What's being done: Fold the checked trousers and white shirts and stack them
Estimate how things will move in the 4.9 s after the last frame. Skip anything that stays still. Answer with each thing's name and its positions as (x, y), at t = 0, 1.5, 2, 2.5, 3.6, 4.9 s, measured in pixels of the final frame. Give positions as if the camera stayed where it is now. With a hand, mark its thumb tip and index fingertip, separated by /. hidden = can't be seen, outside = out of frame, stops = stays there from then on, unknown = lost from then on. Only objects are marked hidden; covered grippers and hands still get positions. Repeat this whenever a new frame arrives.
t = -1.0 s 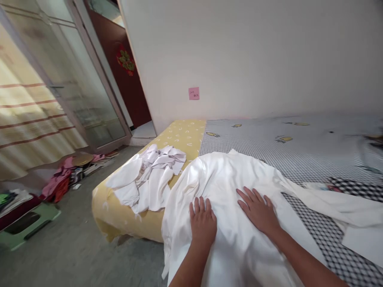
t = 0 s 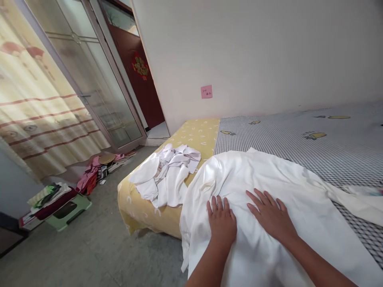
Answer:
white long-sleeved shirt: (254, 215) (251, 198) (247, 192) (250, 197) (250, 200) (272, 222)
left hand: (233, 210)/(228, 199) (181, 155)/(175, 148) (214, 169)/(211, 163) (213, 169)/(212, 164) (178, 176)/(167, 166) (196, 243)/(189, 230)

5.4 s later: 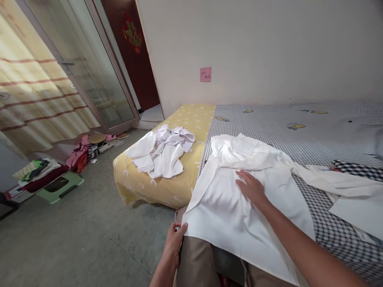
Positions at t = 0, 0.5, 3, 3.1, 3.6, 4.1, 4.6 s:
white long-sleeved shirt: (247, 199) (252, 202) (250, 190) (250, 193) (255, 194) stops
right hand: (237, 182)/(234, 175) (210, 239)/(206, 225) (238, 165)/(238, 160) (239, 168)/(240, 163) (229, 226)/(226, 222) (236, 230)/(233, 231) (241, 236)/(242, 224)

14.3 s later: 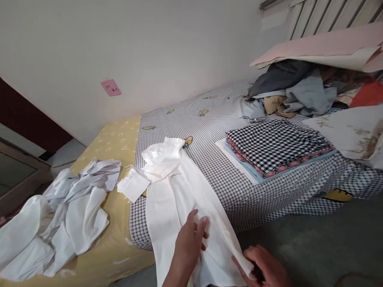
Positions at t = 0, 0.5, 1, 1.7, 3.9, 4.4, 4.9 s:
white long-sleeved shirt: (180, 206) (181, 199) (182, 198) (179, 205) (173, 187) (174, 181) (172, 183)
left hand: (205, 215)/(201, 213) (196, 210)/(193, 224) (196, 213)/(191, 224) (199, 269)/(208, 247) unknown

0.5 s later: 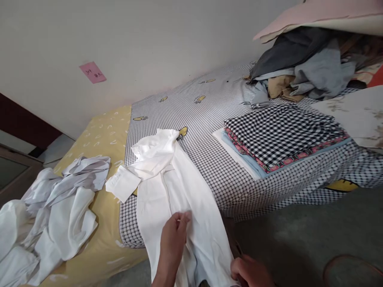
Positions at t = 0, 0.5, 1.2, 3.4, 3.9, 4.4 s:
white long-sleeved shirt: (174, 199) (175, 197) (172, 204) (167, 184) (166, 178) (165, 180)
left hand: (189, 210)/(188, 225) (190, 213)/(185, 226) (194, 270)/(203, 247) unknown

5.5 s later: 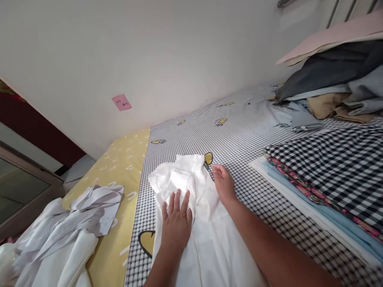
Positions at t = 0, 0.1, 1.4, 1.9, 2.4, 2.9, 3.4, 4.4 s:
white long-sleeved shirt: (194, 227) (195, 227) outside outside outside (191, 244) (197, 234) (191, 236)
left hand: (186, 209)/(188, 192) (185, 209)/(188, 192) outside outside outside (159, 259)/(160, 249) (168, 249)/(172, 243) (164, 257)/(167, 235)
right hand: (215, 169)/(210, 165) (211, 170)/(206, 166) (254, 268)/(237, 235) outside outside (227, 236)/(222, 222) (238, 233)/(231, 216) (196, 257)/(189, 231)

